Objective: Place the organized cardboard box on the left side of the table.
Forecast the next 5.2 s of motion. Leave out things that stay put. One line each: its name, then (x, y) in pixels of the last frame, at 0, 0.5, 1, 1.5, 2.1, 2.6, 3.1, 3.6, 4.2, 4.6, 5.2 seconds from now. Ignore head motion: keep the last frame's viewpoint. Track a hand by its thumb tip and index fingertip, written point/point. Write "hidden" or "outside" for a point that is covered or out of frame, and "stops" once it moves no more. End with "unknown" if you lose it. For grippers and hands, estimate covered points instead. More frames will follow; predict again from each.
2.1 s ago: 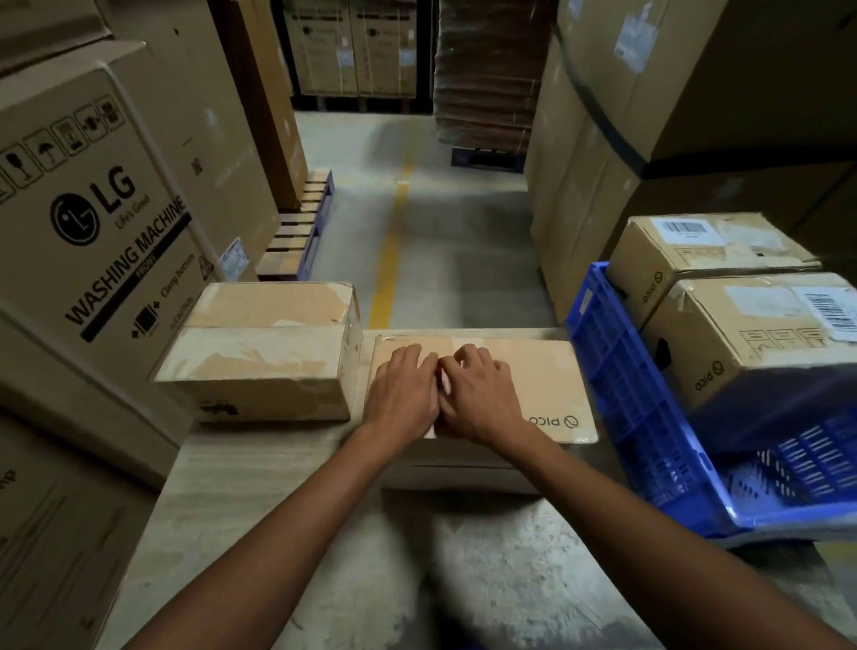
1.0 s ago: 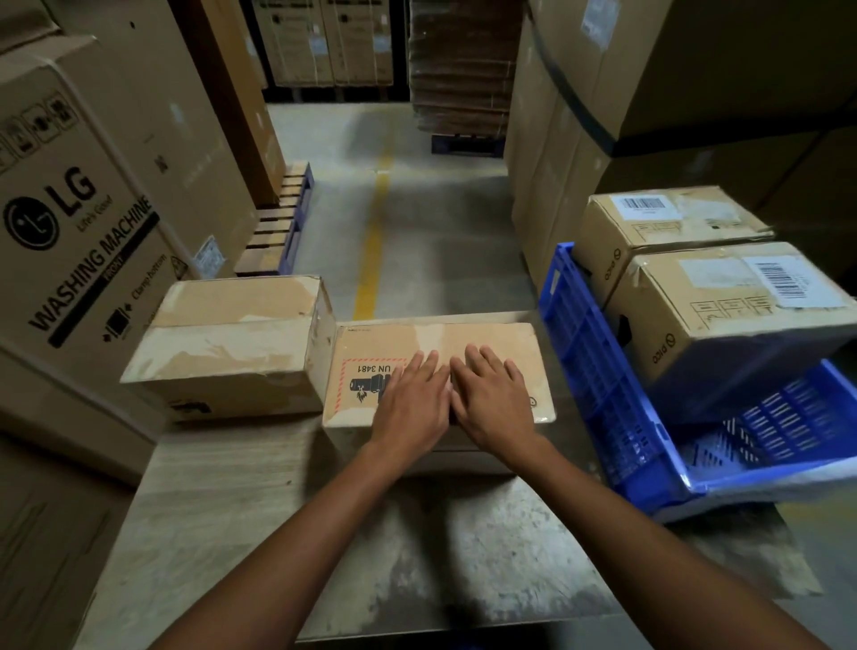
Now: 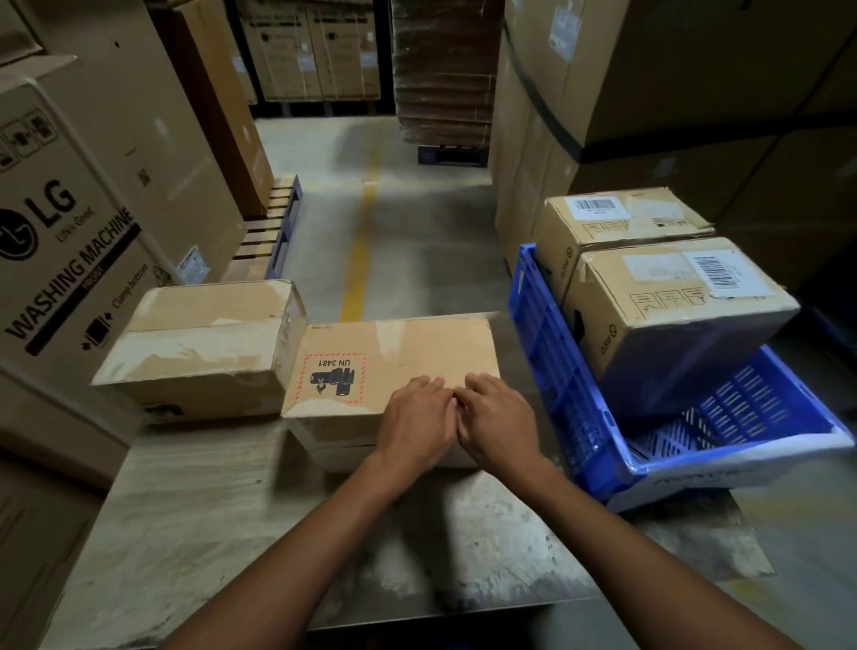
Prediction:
brown PICO cardboard box with a short tape strip: (395, 386) (395, 386) (398, 390) (408, 372) (410, 382) (419, 380) (419, 380) (419, 380) (419, 379) (389, 387) (376, 404)
left hand: (451, 397)/(452, 391) (446, 364)/(446, 348) (336, 363)/(319, 350) (338, 396)/(318, 384) (373, 374)/(365, 347) (406, 400)/(405, 381) (420, 364)/(414, 328) (413, 321)/(408, 300) (352, 311)/(386, 325) (283, 331)/(333, 337) (295, 345)/(329, 366)
right hand: (460, 406)/(463, 404) (449, 371)/(452, 350) (451, 371)/(478, 353) (408, 317)/(411, 279) (440, 368)/(437, 341) (440, 396)/(434, 376) (423, 362)/(423, 330) (416, 324)/(423, 318) (465, 302)/(443, 325) (476, 311)/(442, 337) (443, 344)/(422, 369)

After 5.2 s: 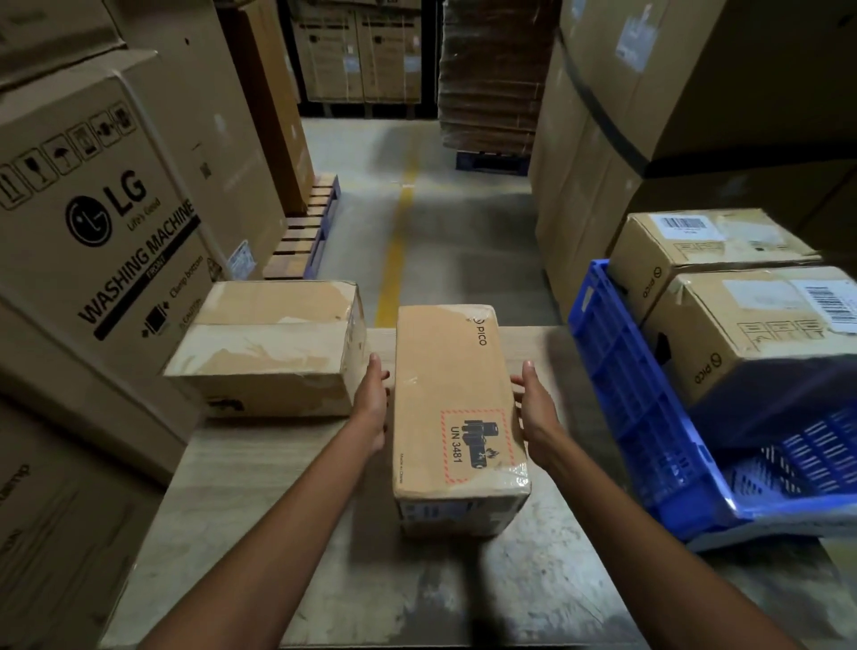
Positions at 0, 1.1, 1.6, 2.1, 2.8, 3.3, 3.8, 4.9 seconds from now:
brown PICO cardboard box with a short tape strip: (457, 418) (437, 370) (433, 368) (433, 368) (433, 368) (495, 369) (542, 393) (270, 288)
left hand: (375, 351)/(402, 374) (373, 331)/(406, 343) (422, 375)/(428, 360) (436, 345)/(442, 327) (424, 312)/(427, 285) (493, 293)/(481, 272) (482, 371)/(442, 366) (199, 258)/(174, 242)
right hand: (529, 361)/(500, 384) (517, 336)/(480, 352) (454, 374)/(453, 360) (440, 340)/(451, 330) (430, 316)/(437, 306) (489, 302)/(516, 294) (614, 352)/(606, 352) (365, 271)/(355, 258)

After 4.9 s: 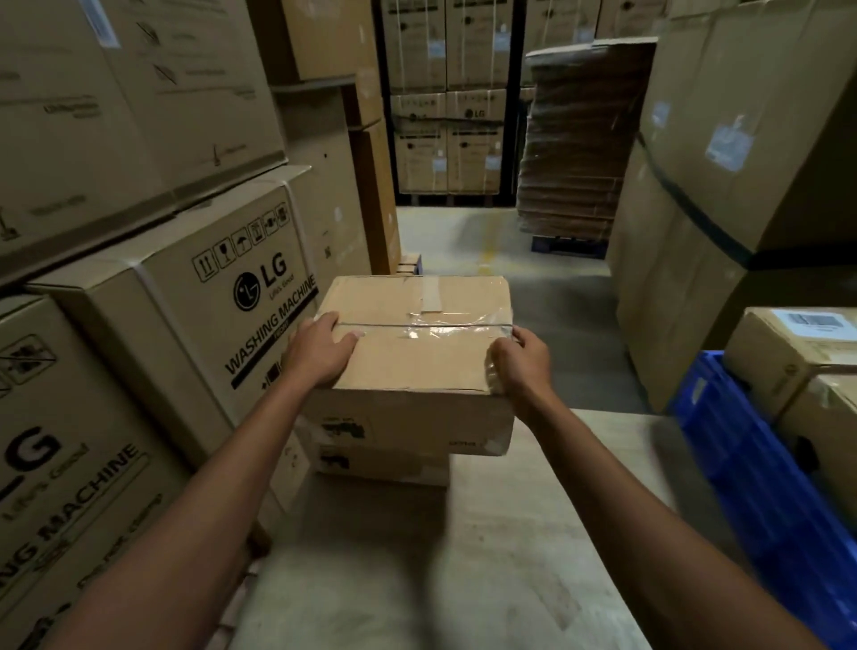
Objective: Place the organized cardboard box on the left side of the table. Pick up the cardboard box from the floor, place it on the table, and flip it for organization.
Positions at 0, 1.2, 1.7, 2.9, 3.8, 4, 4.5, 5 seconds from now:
brown PICO cardboard box with a short tape strip: (412, 359) (370, 356) stops
left hand: (354, 329)/(333, 314) (365, 342)/(363, 322) (396, 343)/(403, 312) unknown
right hand: (496, 349)/(486, 338) (380, 345)/(398, 325) (421, 352)/(444, 321) unknown

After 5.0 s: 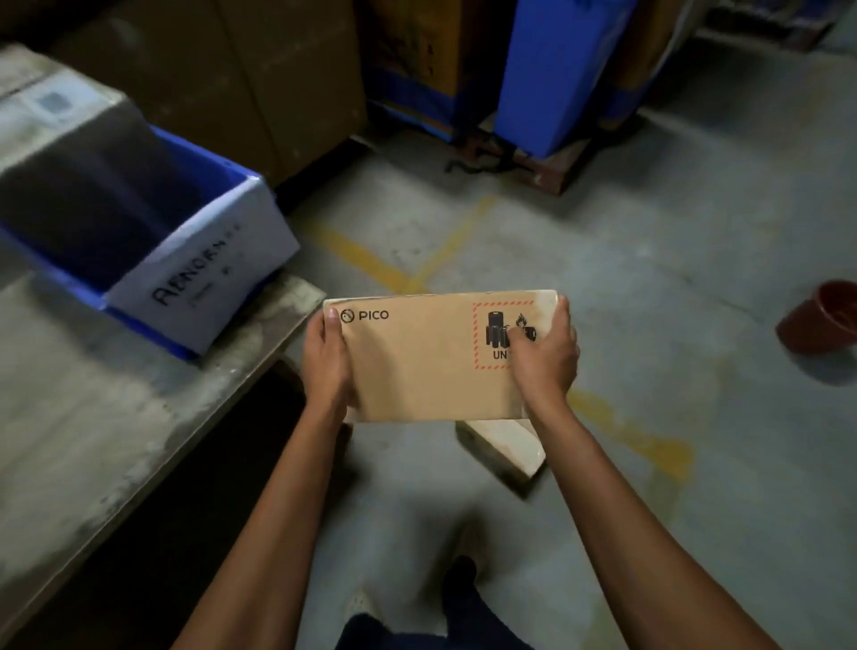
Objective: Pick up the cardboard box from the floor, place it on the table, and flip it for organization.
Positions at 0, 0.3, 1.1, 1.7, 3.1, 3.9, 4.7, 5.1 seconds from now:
PICO cardboard box with pale torn patches: (439, 357) (254, 433) outside outside outside stops
left hand: (327, 310)/(343, 313) (39, 417)/(113, 408) outside outside outside outside outside outside
right hand: (515, 328)/(562, 296) (331, 368)/(374, 313) outside outside outside outside outside outside

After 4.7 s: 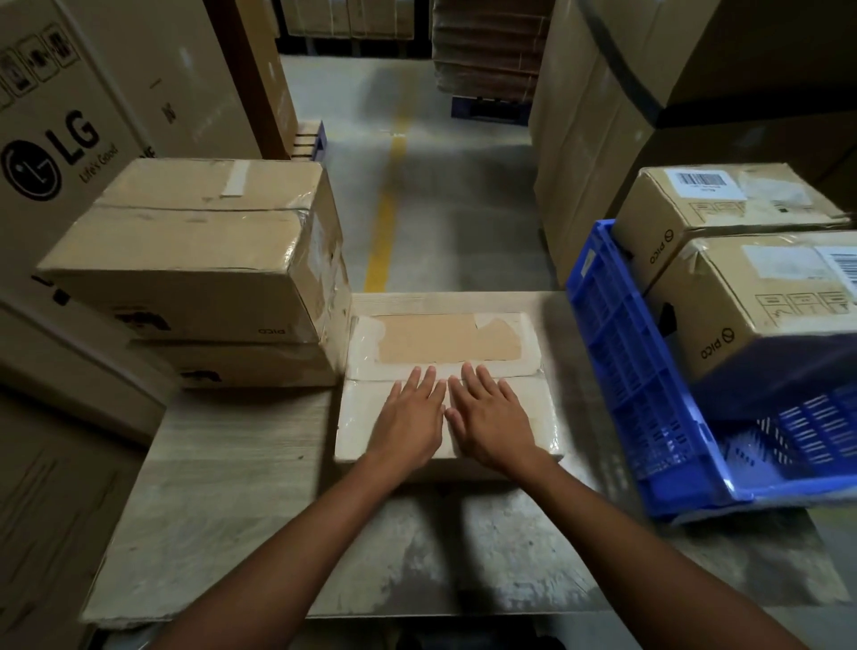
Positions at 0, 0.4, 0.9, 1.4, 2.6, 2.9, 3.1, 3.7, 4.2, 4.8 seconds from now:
PICO cardboard box with pale torn patches: (449, 397) (449, 397) (449, 397) (449, 397) (453, 398) (459, 391) (463, 378) stops
left hand: (438, 400)/(442, 371) (454, 452)/(457, 431) (522, 446)/(517, 422) (512, 400)/(504, 370) (398, 330)/(379, 316) (400, 305)/(385, 293) (391, 287)/(387, 287) (390, 394)/(393, 380) (400, 393)/(404, 386) (416, 340)/(418, 332)
right hand: (449, 404)/(453, 374) (480, 488)/(471, 443) (529, 444)/(520, 417) (516, 407)/(509, 378) (500, 346)/(522, 323) (523, 313)/(557, 300) (551, 301)/(577, 299) (515, 389)/(521, 380) (416, 399)/(415, 385) (418, 354)/(431, 342)

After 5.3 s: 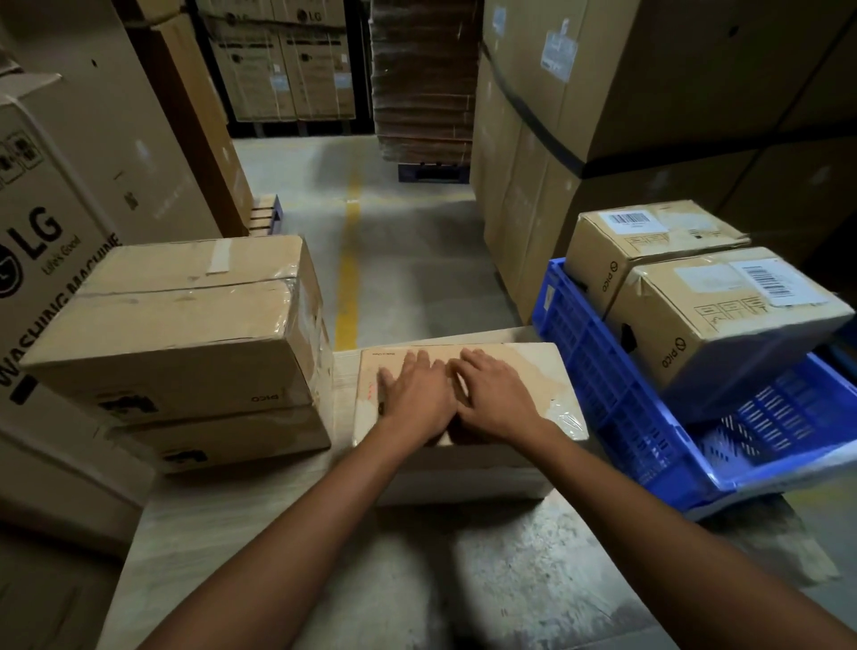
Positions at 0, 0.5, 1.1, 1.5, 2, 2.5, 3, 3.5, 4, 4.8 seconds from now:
left hand: (445, 378)/(440, 359) (465, 383)/(459, 375) (510, 423)/(511, 414) (522, 394)/(517, 391) (462, 370)/(446, 344) (385, 351)/(368, 341) (393, 470)/(384, 459) (408, 489)/(410, 476) (412, 442)/(416, 407) (457, 391)/(450, 362)
right hand: (448, 388)/(451, 356) (462, 395)/(474, 385) (518, 432)/(524, 435) (521, 400)/(527, 394) (514, 377)/(530, 365) (526, 346)/(557, 319) (531, 444)/(551, 449) (421, 482)/(424, 477) (416, 443)/(422, 409) (448, 406)/(455, 363)

